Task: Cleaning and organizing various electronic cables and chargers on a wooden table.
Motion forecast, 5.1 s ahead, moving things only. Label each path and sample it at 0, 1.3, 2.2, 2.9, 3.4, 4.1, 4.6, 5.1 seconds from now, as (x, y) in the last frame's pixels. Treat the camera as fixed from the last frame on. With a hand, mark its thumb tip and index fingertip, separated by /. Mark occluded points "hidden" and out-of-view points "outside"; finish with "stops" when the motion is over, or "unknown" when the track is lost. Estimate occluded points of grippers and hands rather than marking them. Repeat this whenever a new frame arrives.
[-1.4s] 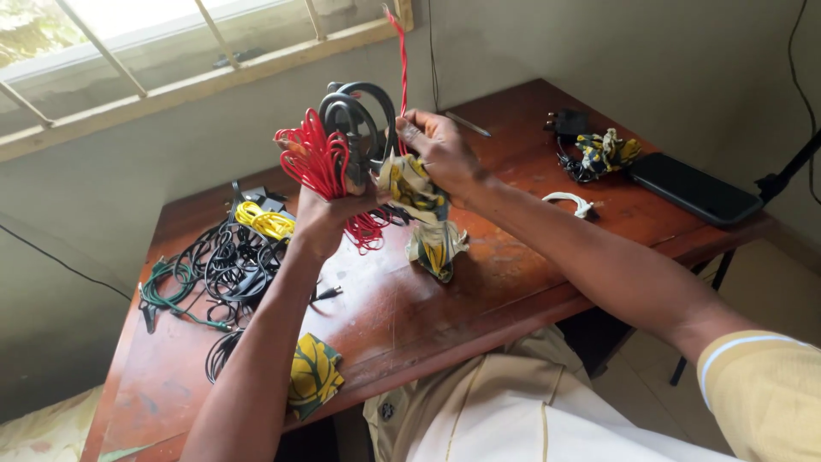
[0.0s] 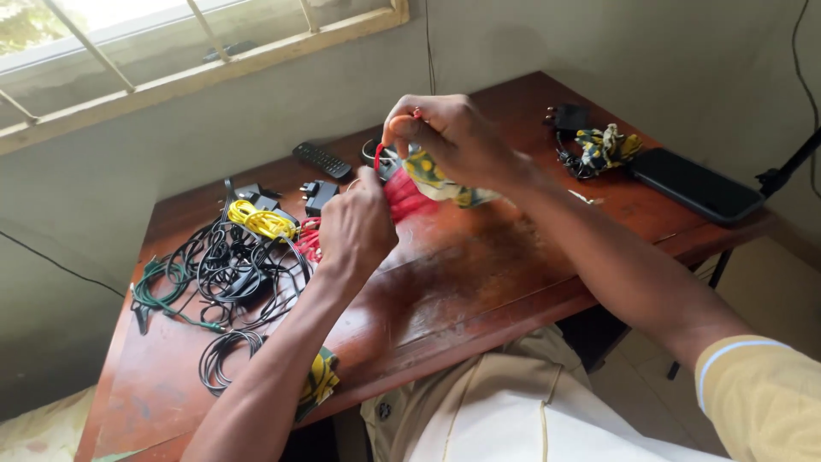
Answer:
red and black cable bundle: (395, 193) (338, 152) (319, 144) (413, 184) (371, 150) (355, 151) (360, 149) (342, 146)
crumpled yellow and green patterned cloth: (443, 182) (405, 238) (423, 200) (455, 207) (435, 190) (435, 200) (433, 196) (419, 204)
left hand: (375, 210)/(368, 194) (355, 179)/(316, 153) (369, 162)/(342, 136) (432, 227)/(425, 173) (335, 144)/(389, 144) (378, 189)/(379, 151) (355, 155)/(370, 161) (392, 176)/(369, 151)
right hand: (394, 126)/(394, 139) (371, 216)/(370, 209) (403, 109)/(394, 140) (418, 155)/(408, 147) (400, 103)/(397, 123) (388, 128)/(395, 157) (386, 124)/(389, 144) (378, 150)/(383, 162)

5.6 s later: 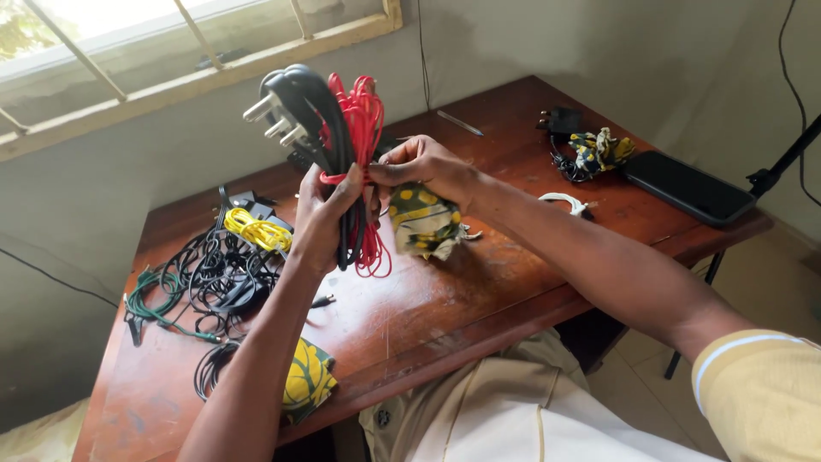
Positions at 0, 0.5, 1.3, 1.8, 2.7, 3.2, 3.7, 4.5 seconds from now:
red and black cable bundle: (339, 160) (326, 161) (331, 175) (336, 187) (330, 155) (354, 124) (510, 96) (523, 119)
crumpled yellow and green patterned cloth: (426, 221) (422, 217) (423, 234) (424, 235) (414, 228) (418, 243) stops
left hand: (358, 173)/(363, 172) (338, 159)/(347, 167) (364, 175)/(357, 166) (333, 158)/(336, 153) (336, 168)/(330, 154) (368, 152)/(362, 125) (512, 111)/(514, 99) (529, 137)/(524, 123)
right hand: (373, 174)/(381, 190) (370, 164)/(372, 167) (369, 187)/(375, 179) (369, 185)/(363, 184) (368, 170)/(361, 162) (392, 136)/(373, 112) (505, 101)/(514, 90) (515, 113)/(531, 102)

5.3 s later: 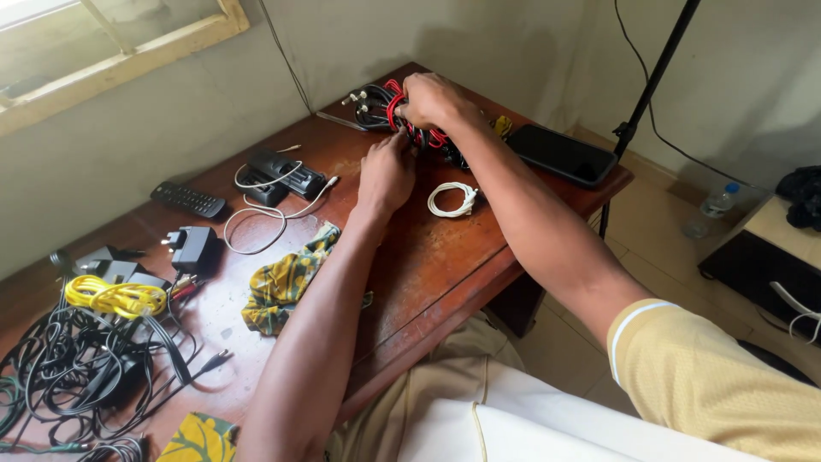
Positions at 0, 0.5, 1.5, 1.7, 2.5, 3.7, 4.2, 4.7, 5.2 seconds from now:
crumpled yellow and green patterned cloth: (285, 282) (285, 282) (285, 282) (285, 282) (270, 326) (271, 314) (216, 267) (241, 304) (233, 305)
left hand: (413, 149)/(405, 124) (415, 160)/(409, 127) (299, 198)/(289, 183) (260, 271)/(270, 258) (265, 298)/(269, 277) (255, 273)/(246, 256) (157, 230)/(155, 230) (120, 241)/(122, 231) (206, 278)/(168, 233)
right hand: (394, 114)/(409, 101) (388, 115)/(400, 86) (295, 173)/(288, 166) (264, 248)/(268, 234) (265, 286)/(252, 263) (235, 278)/(232, 256) (237, 235)/(224, 232) (263, 302)/(235, 281) (255, 295)/(235, 283)

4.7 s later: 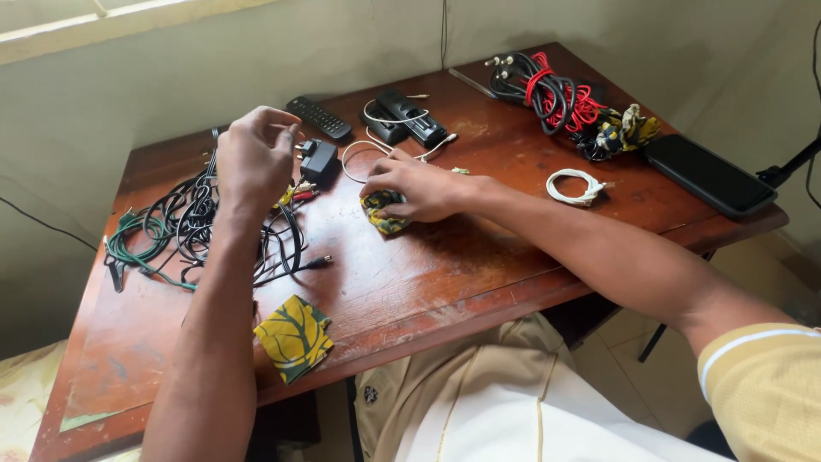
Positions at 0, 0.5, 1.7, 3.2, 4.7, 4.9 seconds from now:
crumpled yellow and green patterned cloth: (386, 210) (383, 207) (381, 150) (405, 156) (405, 189) (416, 178)
black power adapter with cord: (318, 160) (325, 160) (355, 146) (371, 142) (342, 135) (363, 143)
left hand: (294, 128)/(295, 121) (334, 187)/(315, 139) (334, 125)/(374, 144) (377, 147)/(350, 128) (378, 168)/(331, 100) (391, 182)/(357, 106)
right hand: (383, 222)/(363, 196) (380, 213)/(365, 197) (376, 148)/(375, 135) (406, 138)/(380, 108) (394, 170)/(377, 165) (399, 146)/(381, 135)

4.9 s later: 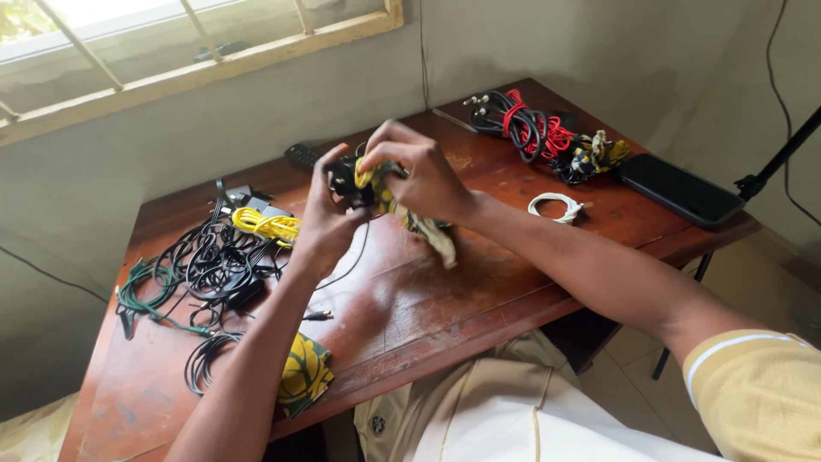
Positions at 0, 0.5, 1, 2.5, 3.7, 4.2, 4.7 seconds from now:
crumpled yellow and green patterned cloth: (400, 205) (405, 228) (402, 210) (398, 217) (410, 208) (378, 226) (394, 242)
black power adapter with cord: (346, 178) (333, 175) (348, 174) (329, 183) (347, 189) (337, 196) (332, 181)
left hand: (379, 210)/(344, 144) (371, 202)/(333, 146) (390, 205)/(350, 151) (298, 162)/(328, 156) (318, 162)/(352, 168) (317, 164)/(334, 156) (302, 162)/(323, 152)
right hand: (384, 177)/(366, 169) (370, 186)/(368, 175) (373, 162)/(369, 150) (395, 175)/(383, 167) (390, 156)/(371, 149) (357, 189)/(346, 172) (363, 188)/(358, 183)

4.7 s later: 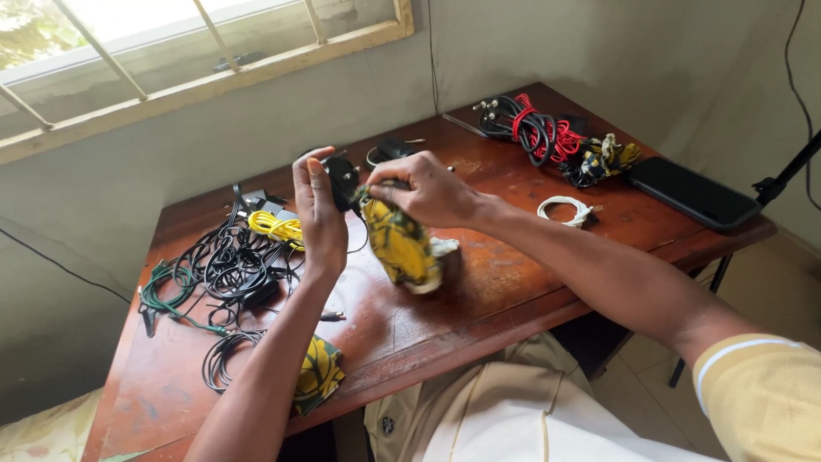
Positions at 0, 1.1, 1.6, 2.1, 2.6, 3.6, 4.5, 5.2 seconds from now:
crumpled yellow and green patterned cloth: (402, 241) (381, 236) (379, 230) (386, 220) (383, 227) (393, 217) (395, 227) (384, 240)
black power adapter with cord: (341, 181) (335, 178) (327, 178) (336, 183) (340, 187) (358, 204) (355, 202) (334, 187)
left hand: (312, 163)/(332, 153) (304, 164)/(322, 149) (324, 168)/(333, 160) (299, 164)/(339, 163) (304, 165)/(340, 158) (336, 164)/(371, 176) (333, 168)/(365, 175) (293, 169)/(337, 173)
right hand: (371, 188)/(367, 183) (367, 205)/(356, 188) (363, 200)/(360, 180) (376, 181)/(364, 165) (371, 197)/(358, 169) (373, 162)/(373, 162) (369, 177)/(382, 169) (357, 202)/(366, 189)

